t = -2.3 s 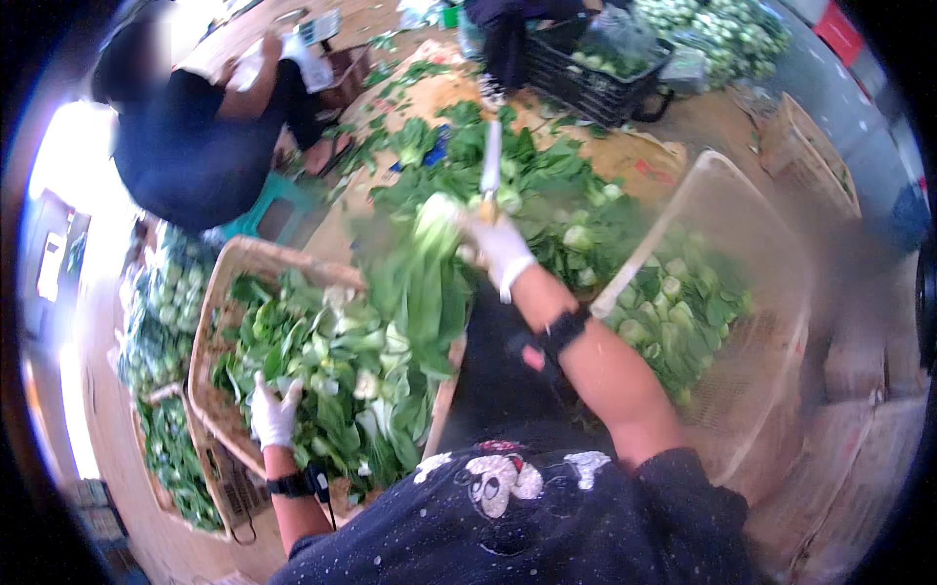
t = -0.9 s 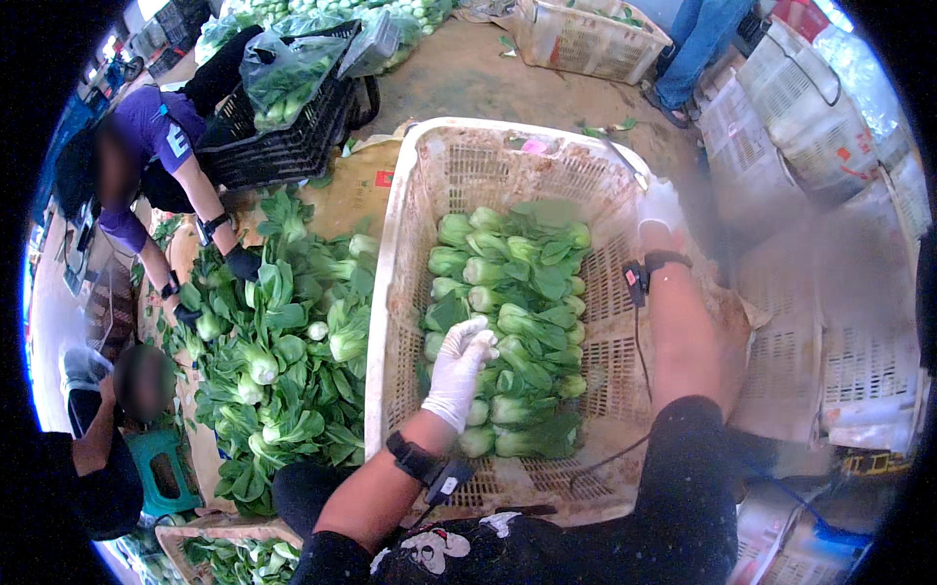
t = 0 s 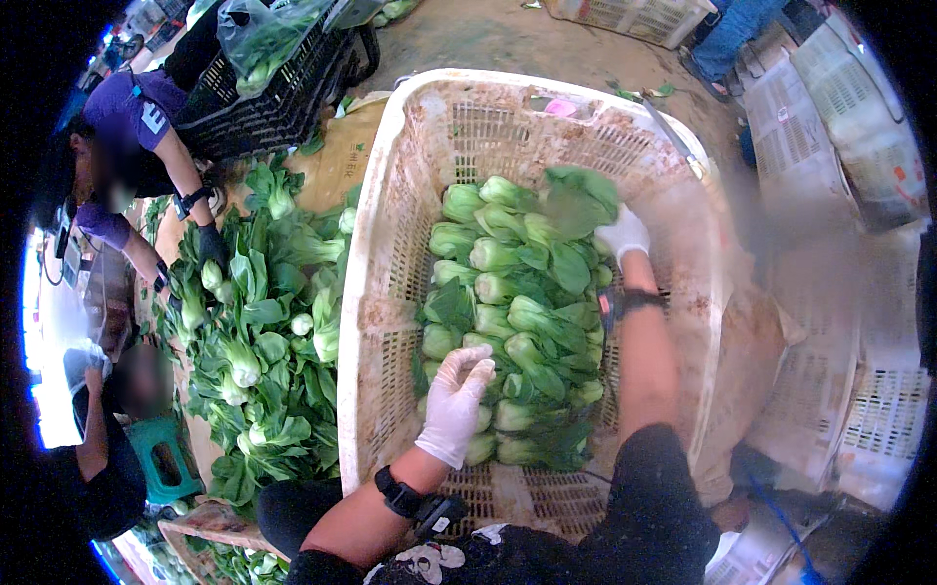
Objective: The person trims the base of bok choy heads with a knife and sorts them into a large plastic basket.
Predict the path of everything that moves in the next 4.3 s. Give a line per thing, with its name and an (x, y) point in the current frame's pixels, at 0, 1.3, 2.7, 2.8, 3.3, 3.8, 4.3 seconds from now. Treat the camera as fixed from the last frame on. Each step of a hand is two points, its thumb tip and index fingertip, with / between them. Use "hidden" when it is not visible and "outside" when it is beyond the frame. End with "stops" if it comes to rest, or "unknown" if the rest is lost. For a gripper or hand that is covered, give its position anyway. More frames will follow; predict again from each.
knife with wooden handle: (674, 139) (674, 139) (671, 184) (642, 205) outside outside (299, 555)
bok choy head: (578, 208) (561, 242) (338, 496) (319, 529) outside outside outside
left hand: (489, 366)/(488, 351) (219, 301)/(182, 303) (410, 466)/(355, 386) (397, 499)/(328, 418) outside outside outside
right hand: (599, 229)/(605, 207) (550, 257)/(564, 232) (600, 266)/(615, 198) (563, 320)/(590, 220) outside outside (306, 567)/(305, 559)

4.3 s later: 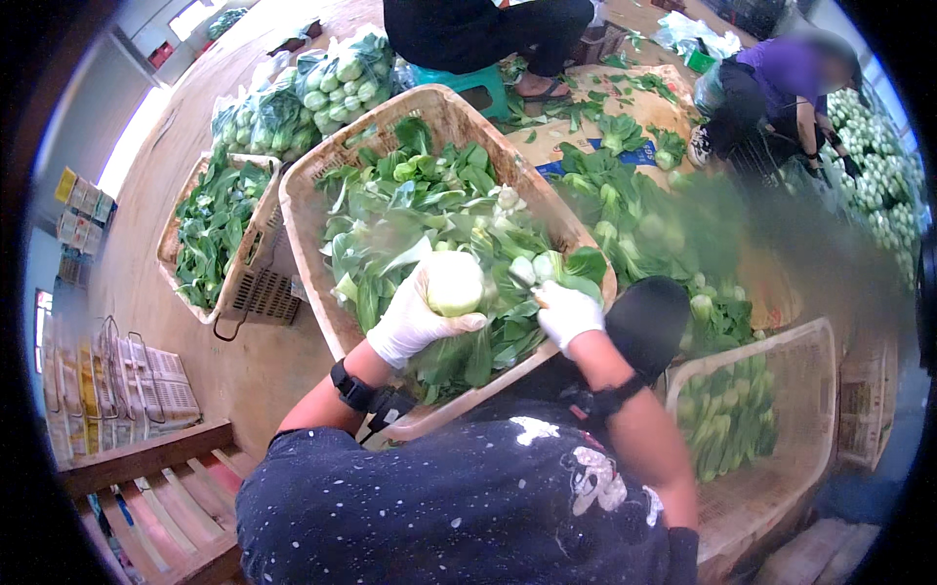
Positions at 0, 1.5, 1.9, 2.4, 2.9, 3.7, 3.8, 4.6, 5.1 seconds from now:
knife with wooden handle: (527, 288) (651, 383) (658, 385) (667, 388) (677, 392) stops
bok choy head: hidden (697, 424) (729, 441) (713, 425) (714, 419) (715, 422) (715, 422) (712, 225) (776, 340)
bok choy head: hidden hidden hidden (761, 447) (714, 402) (731, 424) (738, 427) (737, 392) (782, 387)
left hand: (484, 325)/(468, 259) (637, 393)/(630, 380) (726, 441)/(753, 401) (718, 425)/(738, 399) (733, 435)/(732, 413) (734, 439)/(736, 414) (733, 439)/(736, 414) (722, 193)/(715, 206) (798, 337)/(787, 317)
right hand: (542, 302)/(545, 300) (698, 425)/(712, 424) (738, 447)/(749, 428) (757, 439)/(765, 434) (707, 406)/(716, 406) (719, 423)/(739, 424) (728, 426)/(748, 428) (725, 394)/(745, 393) (785, 372)/(786, 380)

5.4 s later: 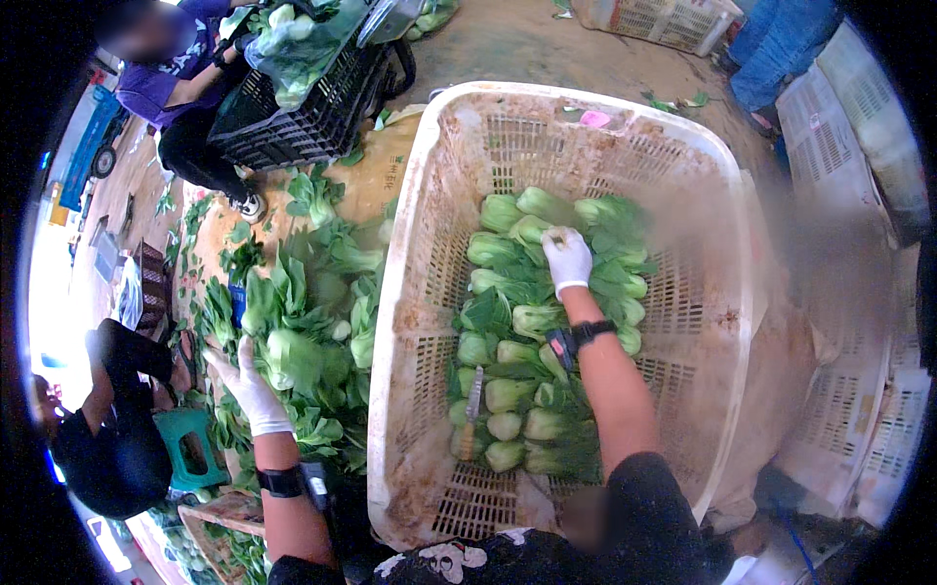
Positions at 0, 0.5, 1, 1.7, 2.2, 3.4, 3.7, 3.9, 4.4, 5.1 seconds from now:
bok choy head: (534, 234) (540, 238) (530, 320) (484, 325) (533, 374) (280, 373) hidden hidden hidden hidden
bok choy head: (545, 206) (545, 206) (545, 206) (543, 206) (527, 307) (246, 325) hidden hidden hidden hidden
bok choy head: (502, 214) (502, 214) (502, 214) (502, 214) (502, 214) (502, 214) (502, 214) (502, 213) (519, 210) (602, 246)
bok choy head: hidden hidden hidden hidden hidden hidden (501, 247) (501, 247) (501, 247) (537, 301)
left hand: (242, 339)/(206, 343) (495, 317)/(467, 264) (537, 347)/(515, 306) (501, 314)/(477, 291) (550, 415)/(556, 343) (234, 323)/(240, 297) (337, 303)/(294, 247) (487, 343)/(462, 289) (496, 331)/(484, 292) (528, 324)/(496, 261)
right hand: (545, 241)/(550, 229) (543, 252)/(547, 223) (524, 336)/(529, 291) (543, 222)/(560, 200) (538, 355)/(515, 319) (573, 240)/(563, 238) (560, 227)/(563, 216) (506, 234)/(517, 199) (522, 233)/(538, 201) (582, 279)/(617, 254)

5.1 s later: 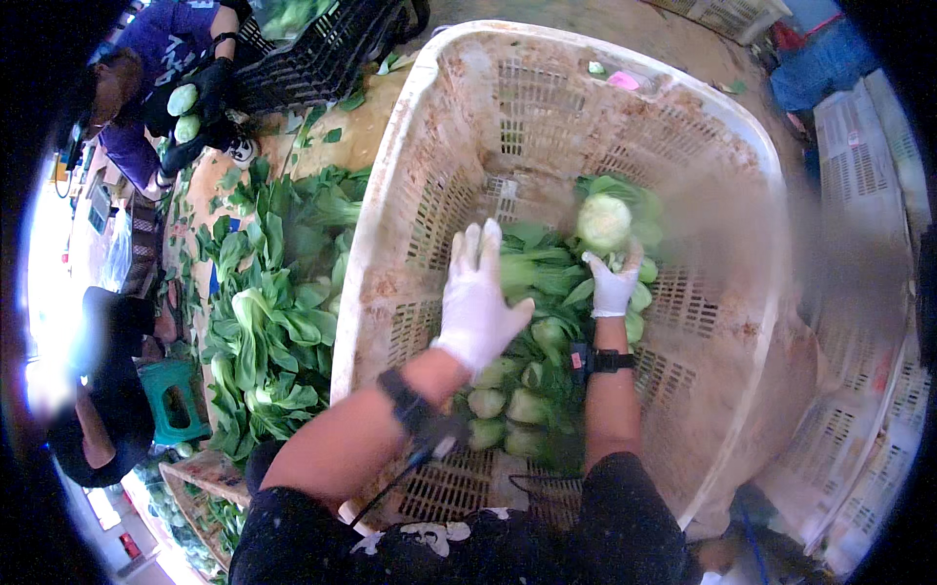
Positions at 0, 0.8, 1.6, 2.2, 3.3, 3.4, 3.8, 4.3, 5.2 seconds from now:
bok choy head: (608, 219) (537, 208) hidden hidden hidden hidden hidden hidden hidden
bok choy head: (530, 272) (418, 303) hidden hidden hidden hidden hidden hidden hidden
bok choy head: hidden hidden (538, 288) (490, 333) hidden hidden hidden hidden hidden
bok choy head: hidden hidden hidden hidden (535, 240) (535, 240) (555, 287) hidden (168, 529)
left hand: (515, 301)/(483, 228) (470, 369)/(357, 194) (271, 300)/(244, 221) (499, 352)/(453, 266) (436, 364)/(424, 327) (452, 377)/(448, 342) (459, 360)/(449, 326) (350, 567)/(311, 484) (138, 531)/(140, 513)
right hand: (582, 254)/(624, 230) (511, 317)/(594, 203) (544, 306)/(553, 279) (539, 356)/(541, 323) (576, 250)/(602, 245) (526, 251)/(565, 243) (574, 271)/(585, 270) (450, 504)/(444, 478) outside/(300, 581)

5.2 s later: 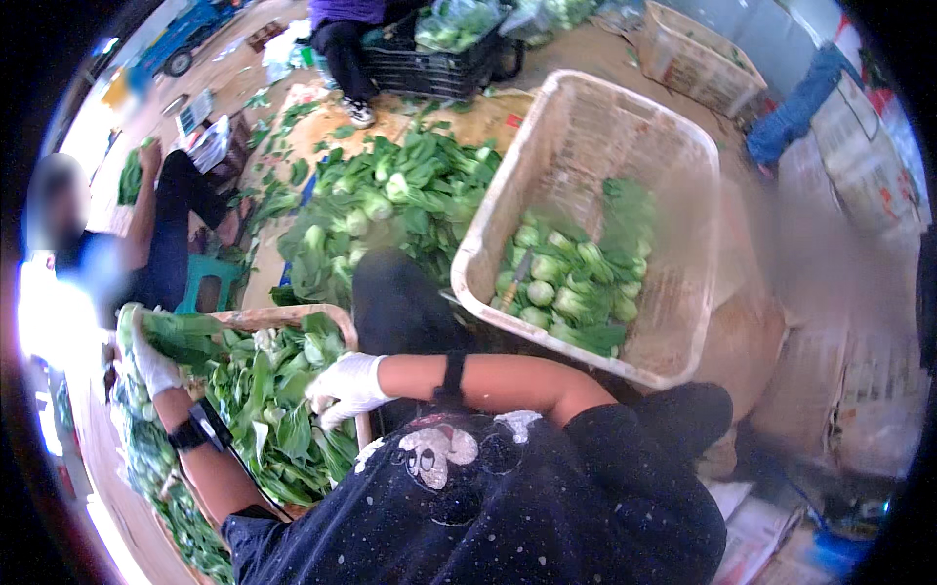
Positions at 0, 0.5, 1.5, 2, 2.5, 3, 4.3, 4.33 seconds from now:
knife with wooden handle: (517, 278) (517, 278) (517, 278) (517, 278) (513, 280) (509, 282) (249, 463) (251, 463)
bok choy head: hidden hidden hidden (581, 253) (520, 243) (408, 242) (281, 467) (280, 472)
left hand: (135, 312)/(149, 305) (538, 316)/(542, 278) (557, 281)/(537, 266) (539, 270)/(521, 247) (532, 266)/(512, 215) (443, 247)/(395, 215) (277, 451)/(262, 449) (278, 458)/(263, 452)
right hand: (331, 427)/(326, 414) (575, 374)/(589, 367) (583, 309)/(587, 304) (571, 267)/(585, 238) (540, 273)/(523, 211) (497, 301)/(521, 271) (289, 430)/(291, 428) (290, 429)/(291, 426)

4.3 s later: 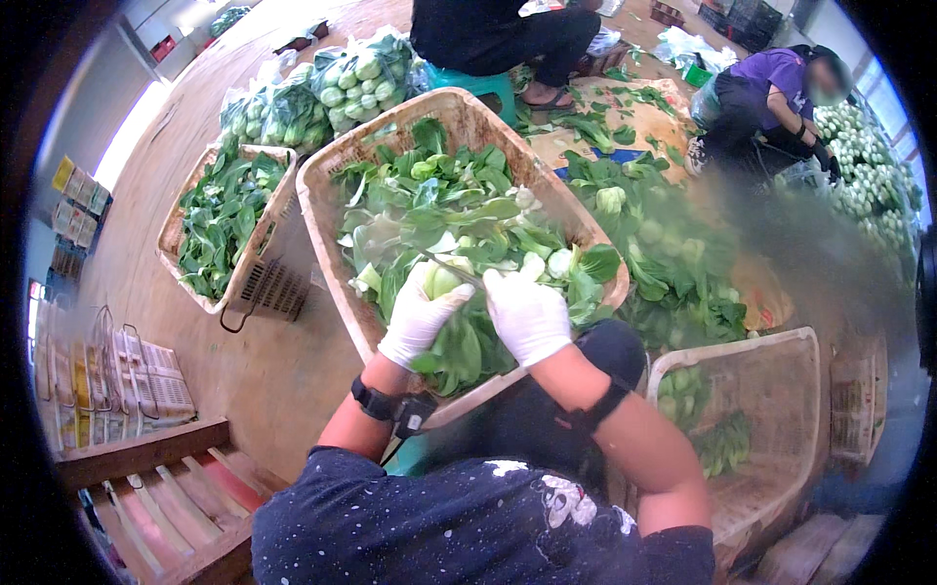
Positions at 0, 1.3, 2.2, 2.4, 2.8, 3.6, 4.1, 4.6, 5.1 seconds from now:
knife with wooden handle: (457, 271) (502, 244) (694, 210) (746, 264) (715, 443) (707, 428) (707, 428) (707, 428) hidden
bok choy head: (451, 300) (482, 304) (646, 194) hidden hidden hidden hidden hidden hidden
bok choy head: hidden hidden hidden hidden (668, 419) (660, 407) (717, 390) (717, 394) (717, 444)
bok choy head: hidden hidden hidden hidden (666, 447) (666, 447) (655, 448) (646, 449) (763, 436)
left hand: (471, 294)/(459, 271) (461, 272)/(474, 251) (549, 365)/(565, 335) (488, 313)/(497, 292) (702, 349)/(720, 308) (702, 404)/(704, 381) (717, 413)/(724, 380) (711, 412)/(729, 381) (702, 453)/(744, 430)
right hand: (500, 290)/(502, 289) (484, 297)/(488, 279) (695, 177)/(685, 196) (760, 238)/(749, 238) (688, 433)/(694, 426) (647, 416)/(661, 396) (711, 403)/(715, 386) (636, 459)/(654, 438) (740, 447)/(780, 424)

